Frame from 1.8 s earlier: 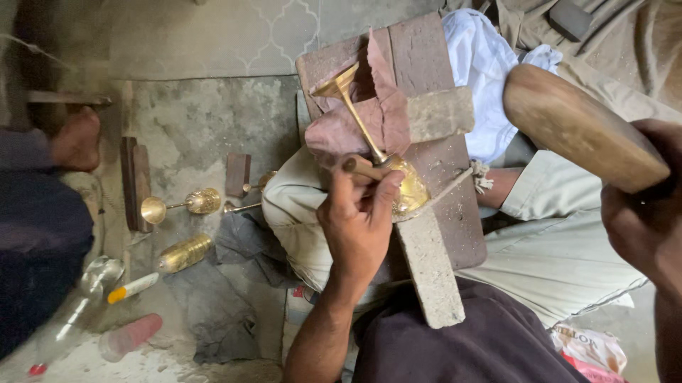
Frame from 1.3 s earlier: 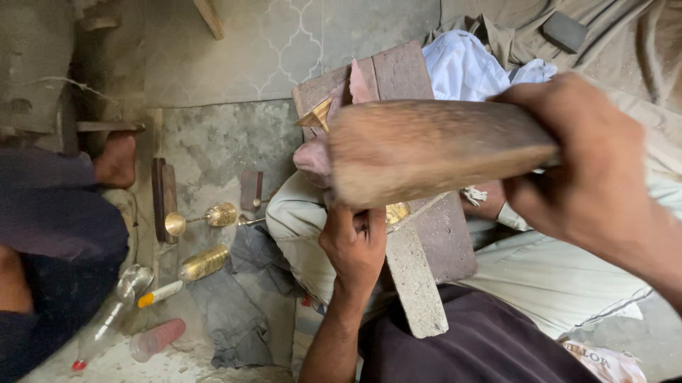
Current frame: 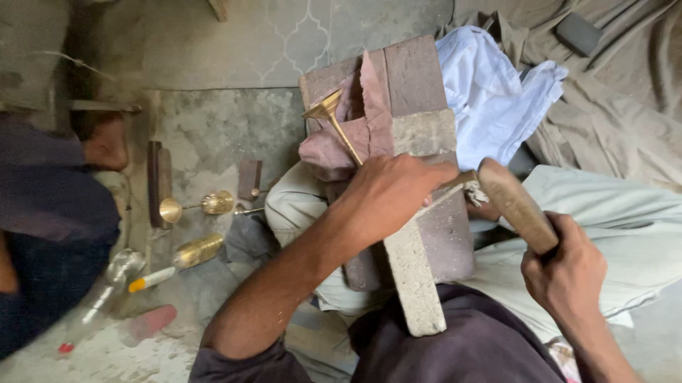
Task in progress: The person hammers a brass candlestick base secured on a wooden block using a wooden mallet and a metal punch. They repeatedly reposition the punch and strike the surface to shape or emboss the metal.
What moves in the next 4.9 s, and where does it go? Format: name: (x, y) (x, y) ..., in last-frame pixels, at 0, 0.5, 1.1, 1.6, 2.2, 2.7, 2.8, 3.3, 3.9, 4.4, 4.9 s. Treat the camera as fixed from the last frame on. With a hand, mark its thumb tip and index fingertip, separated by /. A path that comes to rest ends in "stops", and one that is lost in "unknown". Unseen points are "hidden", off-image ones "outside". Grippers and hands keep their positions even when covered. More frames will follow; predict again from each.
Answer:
flat wooden mallet: (524, 213) (530, 154) (444, 179) (592, 193) (548, 202) (513, 129) (512, 108) (440, 136) (535, 114) (366, 129) (379, 161)
metal punch: (452, 183) (370, 186) (398, 179) (423, 173) (448, 180) (409, 167) (401, 163) (368, 165) (331, 166) (352, 175) hidden
left hand: (431, 186)/(441, 182) (390, 192)/(374, 173) (388, 206)/(379, 193) (424, 190)/(427, 150) (426, 191)/(447, 168) (412, 183)/(407, 155) (409, 183)/(397, 153) (391, 185)/(373, 182) (352, 174)/(339, 167) (369, 181)/(364, 182) (382, 185)/(374, 203)
right hand: (536, 242)/(546, 218) (553, 186)/(569, 154) (522, 181)/(493, 117) (564, 240)/(594, 226) (540, 229)/(559, 201) (546, 163)/(553, 116) (538, 141)/(543, 102) (535, 152)/(500, 95) (568, 177)/(553, 126) (446, 131)/(420, 56) (464, 157)/(416, 91)

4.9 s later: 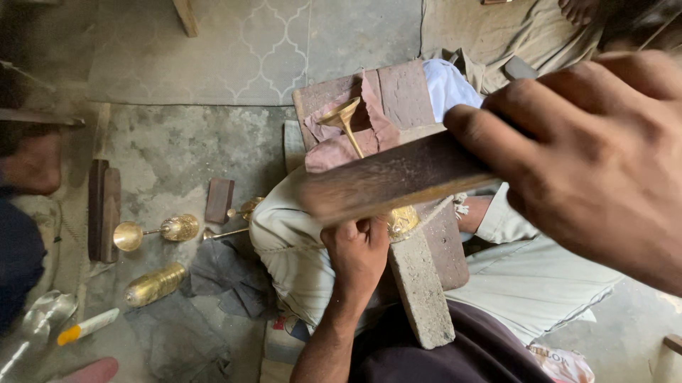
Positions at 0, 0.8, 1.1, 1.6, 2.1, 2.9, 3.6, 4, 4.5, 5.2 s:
flat wooden mallet: (421, 172) (439, 158) (460, 170) (508, 160) (548, 236) (534, 230) (577, 180) (476, 106) (464, 147) (461, 133)
left hand: (386, 203)/(378, 221) (395, 204)/(382, 205) (398, 205)/(391, 202) (416, 197)/(405, 179) (392, 229)/(376, 212) (396, 298)/(370, 257) (418, 184)/(407, 162) (420, 186)/(410, 164) (422, 187)/(415, 170) (421, 192)/(412, 180)
right hand: (504, 166)/(465, 107) (528, 159)/(503, 113) (544, 159)/(510, 108) (589, 172)/(558, 116) (533, 258)/(551, 238) (520, 258)/(538, 234) (531, 220)/(543, 197) (493, 152)/(493, 125) (502, 156)/(501, 115) (504, 151)/(502, 126)

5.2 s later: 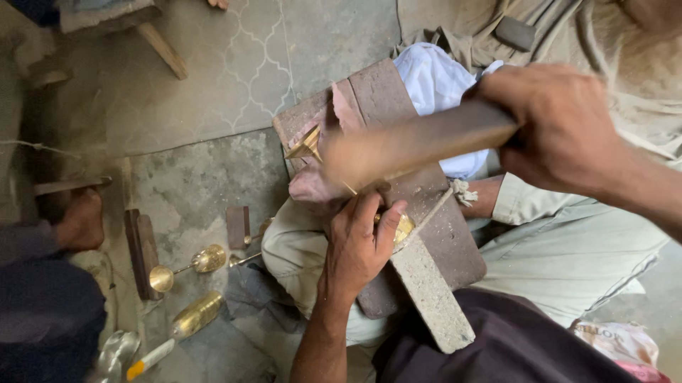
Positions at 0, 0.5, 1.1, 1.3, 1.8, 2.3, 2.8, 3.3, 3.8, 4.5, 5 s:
flat wooden mallet: (439, 139) (527, 73) (447, 158) (448, 155) (561, 77) (538, 67) (457, 156) (470, 121) (436, 177) (420, 195) (449, 203)
metal punch: hidden (389, 204) (388, 203) (388, 203) (387, 203) (385, 203) (381, 204) (378, 204) hidden hidden (329, 238)
left hand: (404, 210)/(393, 199) (402, 210)/(390, 193) (404, 210)/(393, 193) (399, 202)/(389, 186) (404, 211)/(389, 194) (398, 208)/(385, 198) (398, 206)/(387, 196) (393, 207)/(381, 193) (395, 213)/(386, 204) (405, 230)/(399, 223) (348, 232)/(334, 222)
right hand: (488, 150)/(480, 126) (486, 151)/(477, 112) (491, 149)/(487, 123) (519, 152)/(497, 112) (530, 158)/(545, 85) (531, 120)/(509, 81) (521, 123)/(499, 89) (523, 157)/(489, 105) (524, 158)/(461, 110) (481, 179)/(451, 141) (527, 186)/(492, 155)

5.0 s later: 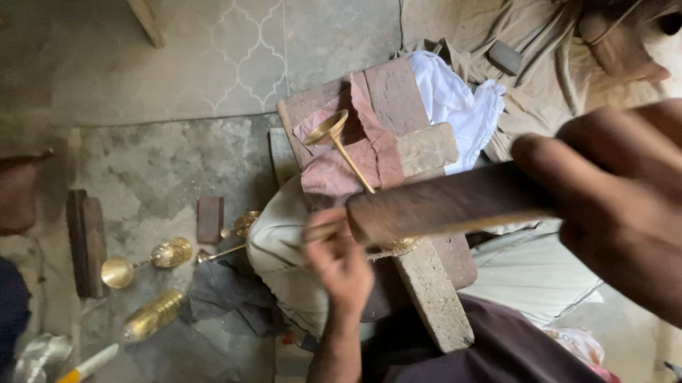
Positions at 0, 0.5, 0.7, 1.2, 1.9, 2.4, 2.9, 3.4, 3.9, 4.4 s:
flat wooden mallet: (469, 200) (573, 153) (596, 138) (505, 156) (585, 98) (505, 122) (510, 130) (611, 77) (542, 97) (546, 113)
metal punch: (330, 230) (408, 189) (425, 183) (427, 186) (434, 182) (428, 183) stops
left hand: (352, 224)/(337, 212) (421, 203)/(409, 180) (436, 199)/(424, 176) (433, 195)/(419, 185) (438, 202)/(428, 171) (436, 203)/(423, 177) stops
right hand: (547, 189)/(523, 155) (551, 209)/(590, 177) (563, 201)/(592, 158) (575, 166)/(556, 133) (558, 158)/(580, 124) (545, 152)/(550, 107) (553, 140)/(555, 119) (559, 137)/(598, 88) (563, 133)/(562, 100) (573, 135)/(582, 100)

